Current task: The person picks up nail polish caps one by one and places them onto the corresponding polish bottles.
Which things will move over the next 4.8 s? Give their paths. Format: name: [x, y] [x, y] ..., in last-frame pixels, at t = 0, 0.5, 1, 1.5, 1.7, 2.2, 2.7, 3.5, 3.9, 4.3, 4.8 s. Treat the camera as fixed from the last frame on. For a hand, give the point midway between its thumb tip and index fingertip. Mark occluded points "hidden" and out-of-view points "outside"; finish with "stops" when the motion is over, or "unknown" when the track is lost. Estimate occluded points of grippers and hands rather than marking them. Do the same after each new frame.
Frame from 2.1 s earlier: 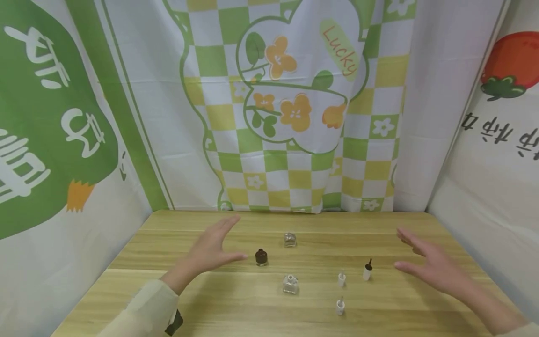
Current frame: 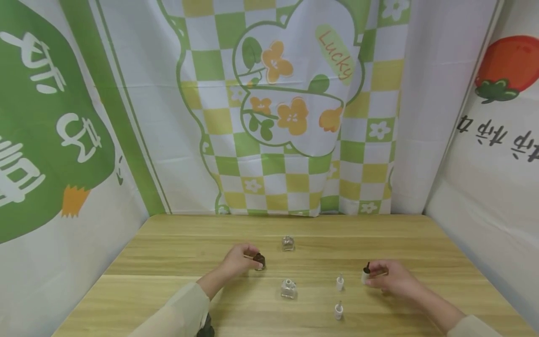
dark brown nail polish bottle: [259, 262] [260, 262] [259, 262] [258, 259] [257, 256] [259, 253] [260, 250] [275, 255] [286, 259] [291, 264] [291, 268]
white cap with dark brush: [365, 276] [366, 276] [365, 276] [367, 274] [368, 272] [370, 265] [369, 256] [354, 251] [346, 251] [335, 255] [329, 261]
left hand: [254, 257] [254, 260] [254, 261] [254, 259] [254, 257] [254, 252] [256, 249] [272, 255] [282, 259] [287, 264] [287, 268]
right hand: [357, 273] [355, 273] [354, 273] [355, 271] [356, 270] [359, 265] [356, 256] [341, 250] [332, 251] [322, 257] [312, 262]

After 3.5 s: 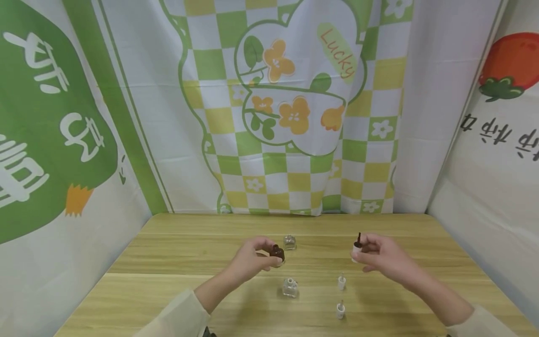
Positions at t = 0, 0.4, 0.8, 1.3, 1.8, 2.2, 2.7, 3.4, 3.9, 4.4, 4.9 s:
dark brown nail polish bottle: [277, 255] [287, 258] [292, 263] [292, 267] [293, 269] [294, 271] [296, 273] [299, 274] [300, 275] stops
white cap with dark brush: [356, 251] [348, 250] [337, 254] [331, 260] [330, 264] [330, 266] [327, 266] [324, 263] [321, 262] [317, 264] [315, 264]
left hand: [273, 254] [284, 259] [289, 263] [289, 267] [289, 270] [291, 270] [292, 273] [295, 275] [297, 275] stops
right hand: [343, 250] [333, 250] [324, 256] [314, 261] [313, 264] [313, 266] [312, 268] [310, 265] [306, 263] [303, 264] [301, 266]

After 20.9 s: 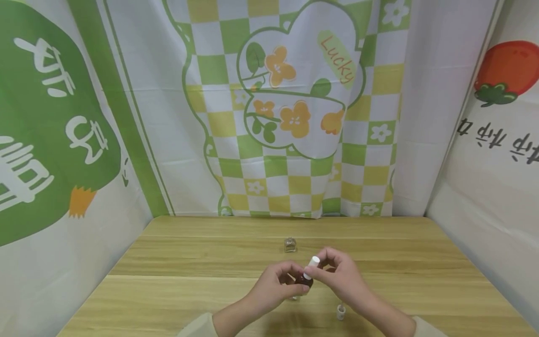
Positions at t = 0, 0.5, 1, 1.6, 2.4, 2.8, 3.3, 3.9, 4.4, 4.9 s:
dark brown nail polish bottle: [305, 281] [305, 281] [304, 280] [304, 280] [302, 277] [297, 268] [287, 258] [272, 252] [259, 247] [248, 247]
white cap with dark brush: [312, 267] [311, 267] [310, 266] [310, 266] [308, 262] [302, 255] [291, 244] [274, 237] [260, 234] [249, 234]
left hand: [300, 279] [301, 280] [300, 279] [300, 279] [298, 275] [294, 267] [284, 256] [268, 249] [255, 246] [245, 246]
right hand: [301, 265] [302, 266] [299, 268] [299, 266] [297, 263] [291, 255] [281, 245] [265, 237] [251, 234] [240, 233]

